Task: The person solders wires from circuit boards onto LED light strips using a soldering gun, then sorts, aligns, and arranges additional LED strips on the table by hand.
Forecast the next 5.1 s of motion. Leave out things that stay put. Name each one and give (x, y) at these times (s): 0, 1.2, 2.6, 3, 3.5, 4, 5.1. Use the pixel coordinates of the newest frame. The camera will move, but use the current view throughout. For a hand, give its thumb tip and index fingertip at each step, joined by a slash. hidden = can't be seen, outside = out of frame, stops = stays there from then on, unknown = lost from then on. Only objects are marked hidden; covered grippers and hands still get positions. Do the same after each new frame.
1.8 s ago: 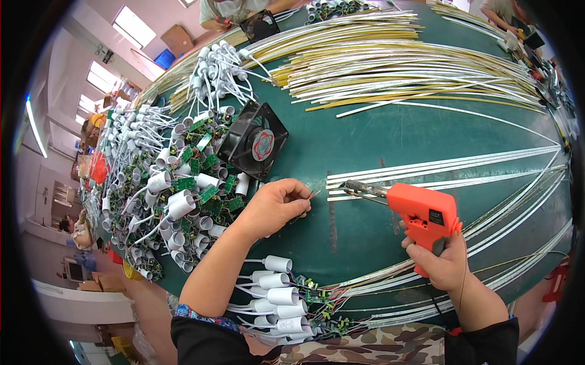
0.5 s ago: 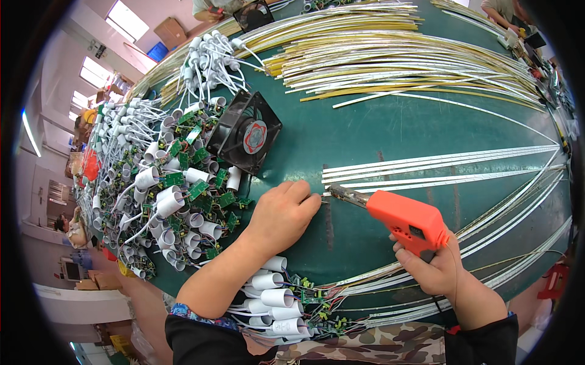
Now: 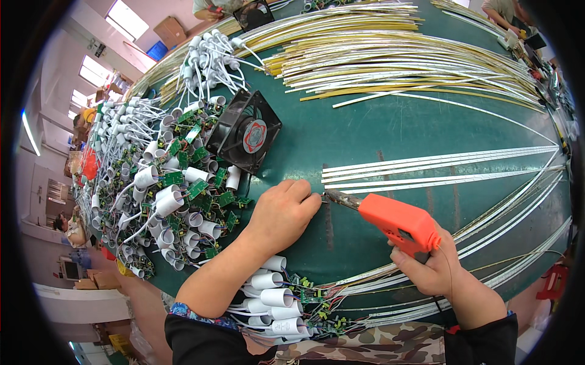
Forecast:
orange soldering gun: (398, 220) (414, 213) hidden (417, 214) (414, 214) (400, 216) (407, 215)
left hand: (307, 205)/(315, 199) (309, 205)/(314, 199) (307, 203)/(304, 198) (301, 203)/(298, 197) (307, 203)/(309, 198) (307, 203)/(316, 196) (308, 202)/(315, 196)
right hand: (394, 258)/(397, 219) (406, 255)/(410, 220) unknown

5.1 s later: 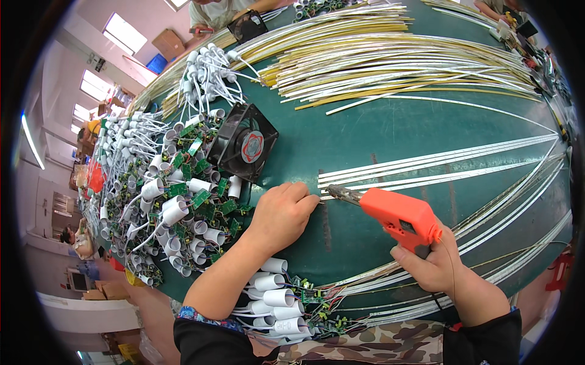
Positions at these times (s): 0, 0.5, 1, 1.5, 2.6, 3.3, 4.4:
orange soldering gun: (400, 214) (402, 213) (395, 217) (392, 219) hidden (460, 187) (444, 197)
white socket with circuit board and wires: (175, 212) (175, 212) (175, 212) (175, 212) (175, 212) (175, 212) (179, 199)
left hand: (307, 207)/(313, 201) (308, 207)/(317, 200) (308, 209)/(317, 202) (309, 209)/(316, 202) (308, 208)/(316, 201) (301, 306)/(299, 277) (186, 187)/(187, 174)

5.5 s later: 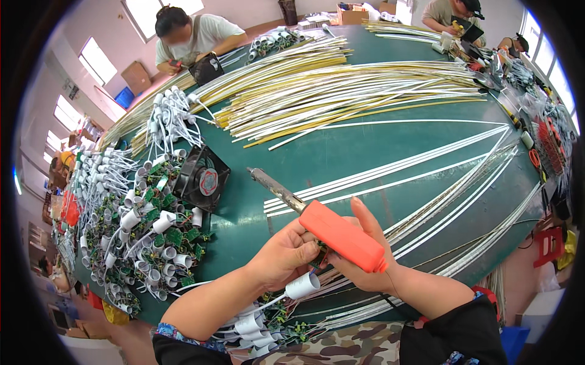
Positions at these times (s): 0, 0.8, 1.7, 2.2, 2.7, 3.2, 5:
orange soldering gun: (338, 235) (318, 289) (389, 185) (353, 216) (374, 193) (407, 181) (326, 231)
white socket with circuit board and wires: (303, 286) (294, 302) (294, 280) (313, 242) (321, 256) (161, 214) (213, 219)
left hand: (316, 243)/(331, 224) (317, 228)/(331, 243) (318, 235)/(321, 237) (331, 246)/(320, 219) (333, 261)/(325, 243) (187, 201)/(189, 195) (258, 226)/(263, 219)
right hand: (328, 260)/(352, 196) (330, 271)/(318, 256) (352, 228)/(353, 206) (334, 255)/(336, 213) (343, 237)/(347, 222) (370, 219)/(374, 209) (332, 263)/(326, 230)

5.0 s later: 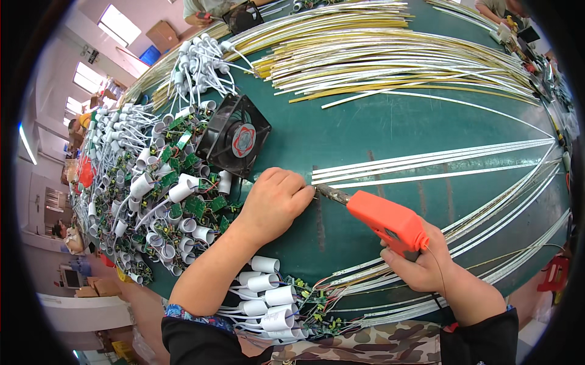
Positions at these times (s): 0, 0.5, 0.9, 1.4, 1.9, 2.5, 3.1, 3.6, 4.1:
orange soldering gun: (387, 217) (393, 213) (396, 214) (397, 214) (397, 212) (393, 211) (398, 209) (396, 211) (402, 207)
right hand: (386, 256)/(387, 216) (389, 256)/(390, 218) (391, 256)/(393, 217) (394, 255)/(395, 218) (395, 254)/(396, 215) (389, 252)/(389, 215) (393, 249)/(393, 217) (392, 253)/(393, 214) (396, 250)/(399, 210)

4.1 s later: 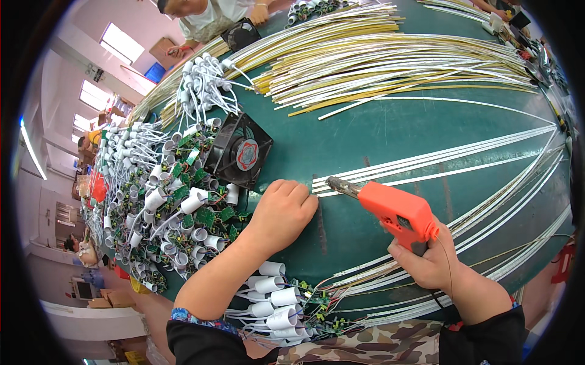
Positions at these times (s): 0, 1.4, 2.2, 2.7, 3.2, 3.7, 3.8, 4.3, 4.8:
orange soldering gun: (398, 209) (405, 205) (389, 215) (386, 216) (386, 216) (386, 217) (386, 217) (387, 217) (393, 211)
right hand: (394, 251)/(395, 211) (398, 248)/(401, 215) (387, 251)/(387, 215) (386, 254)/(385, 218) (386, 254)/(385, 216) (386, 253)/(386, 217) (387, 253)/(386, 218) (386, 253)/(386, 215) (391, 251)/(393, 213)

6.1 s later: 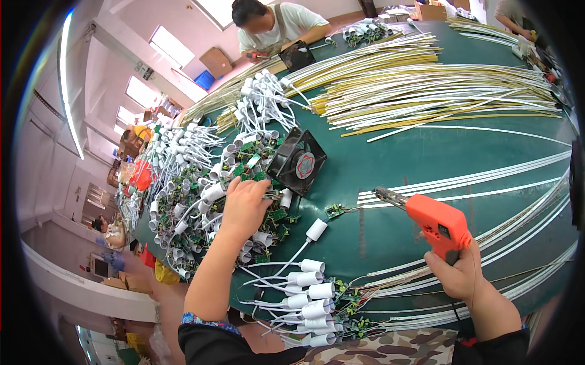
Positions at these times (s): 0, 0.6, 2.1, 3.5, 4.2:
orange soldering gun: (437, 222) (424, 240) (422, 243) (481, 192) (447, 207)
white socket with circuit board and wires: (213, 193) (394, 250) (382, 277) (330, 179) (301, 210)
left hand: (270, 204)/(269, 184) (394, 261)/(401, 241) (421, 244)/(423, 241) (322, 190)/(331, 180) (347, 209)/(353, 204)
right hand: (430, 258)/(433, 228) (411, 266)/(447, 211) (413, 264)/(431, 215) (446, 235)/(452, 229) (427, 250)/(431, 216)

